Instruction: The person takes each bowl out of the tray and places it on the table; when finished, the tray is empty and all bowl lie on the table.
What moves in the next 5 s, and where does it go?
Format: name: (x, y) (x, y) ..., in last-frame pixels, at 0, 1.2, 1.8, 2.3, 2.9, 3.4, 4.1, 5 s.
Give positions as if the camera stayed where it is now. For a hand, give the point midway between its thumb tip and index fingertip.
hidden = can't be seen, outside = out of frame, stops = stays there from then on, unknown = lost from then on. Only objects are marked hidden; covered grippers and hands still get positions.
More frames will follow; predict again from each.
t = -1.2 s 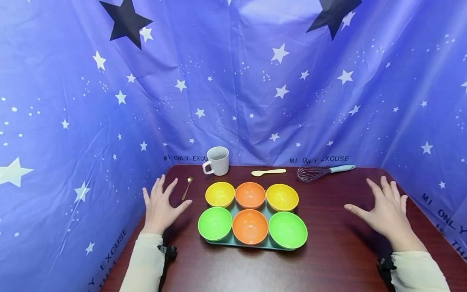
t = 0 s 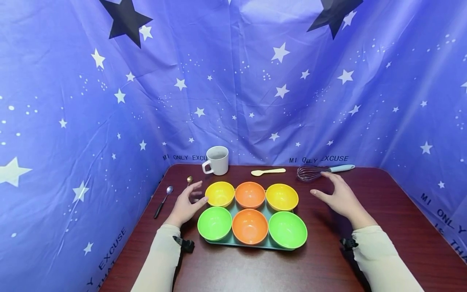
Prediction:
yellow bowl: (282, 198) (282, 198) (282, 197) (282, 198) (290, 192) (304, 194) (304, 197) (304, 198)
right hand: (322, 182) (298, 189) (296, 192) (296, 193) (306, 188) (319, 189) (319, 192) (321, 193)

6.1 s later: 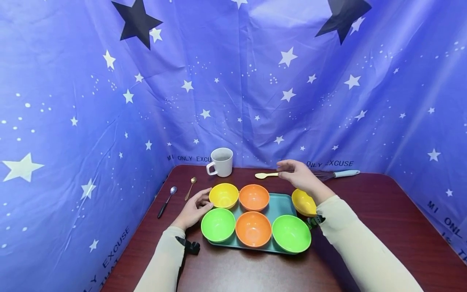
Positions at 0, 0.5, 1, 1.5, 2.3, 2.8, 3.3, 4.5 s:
orange bowl: (254, 198) (254, 198) (254, 198) (254, 198) (254, 199) (259, 182) (271, 173) (319, 177)
right hand: (281, 170) (268, 179) (266, 186) (265, 189) (265, 192) (271, 176) (285, 166) (336, 174)

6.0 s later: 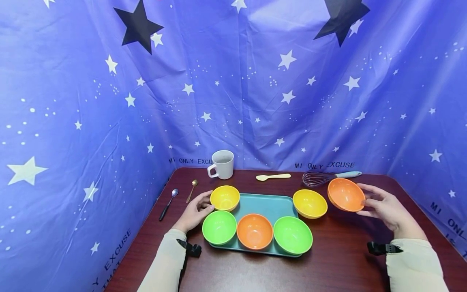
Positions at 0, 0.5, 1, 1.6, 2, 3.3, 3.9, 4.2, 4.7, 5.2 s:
orange bowl: (346, 195) (347, 204) (346, 209) stops
left hand: (216, 200) (216, 199) (216, 200) (216, 200) (216, 200) (215, 199) (208, 205) (210, 215) (211, 222) (213, 227)
right hand: (363, 194) (362, 203) (362, 206) (364, 206) (365, 207) (361, 186) (350, 181) (338, 177) (310, 169) (287, 167)

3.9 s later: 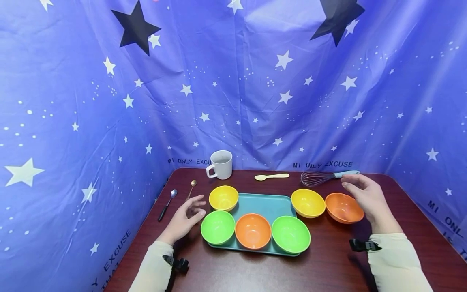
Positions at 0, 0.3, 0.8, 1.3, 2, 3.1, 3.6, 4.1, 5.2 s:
yellow bowl: (223, 199) (223, 199) (223, 199) (223, 199) (223, 199) (223, 199) (223, 199) (223, 197) (242, 179)
left hand: (207, 205) (208, 215) (210, 222) (212, 227) (213, 228) unknown
right hand: (347, 181) (335, 177) (308, 169) (284, 167) (257, 171) (236, 188) (236, 191) (237, 191) (257, 173)

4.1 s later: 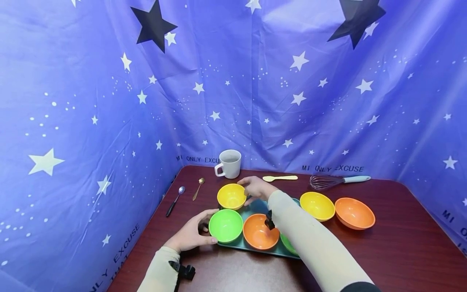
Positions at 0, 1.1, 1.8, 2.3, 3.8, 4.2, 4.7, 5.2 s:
yellow bowl: (231, 196) (252, 179) (287, 181) (315, 184) (380, 198) (392, 202) (399, 207) (398, 214)
right hand: (245, 191) (267, 174) (303, 177) (333, 181) (400, 203) (411, 209) (420, 213) (423, 220)

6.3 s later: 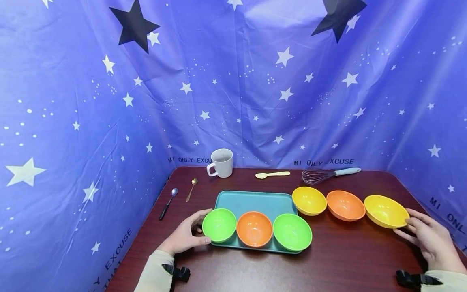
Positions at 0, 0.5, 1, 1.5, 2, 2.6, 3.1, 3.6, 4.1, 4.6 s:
right hand: (415, 214) (414, 213) (418, 209) (393, 193) (336, 197) (307, 214) (300, 223) (299, 230) stops

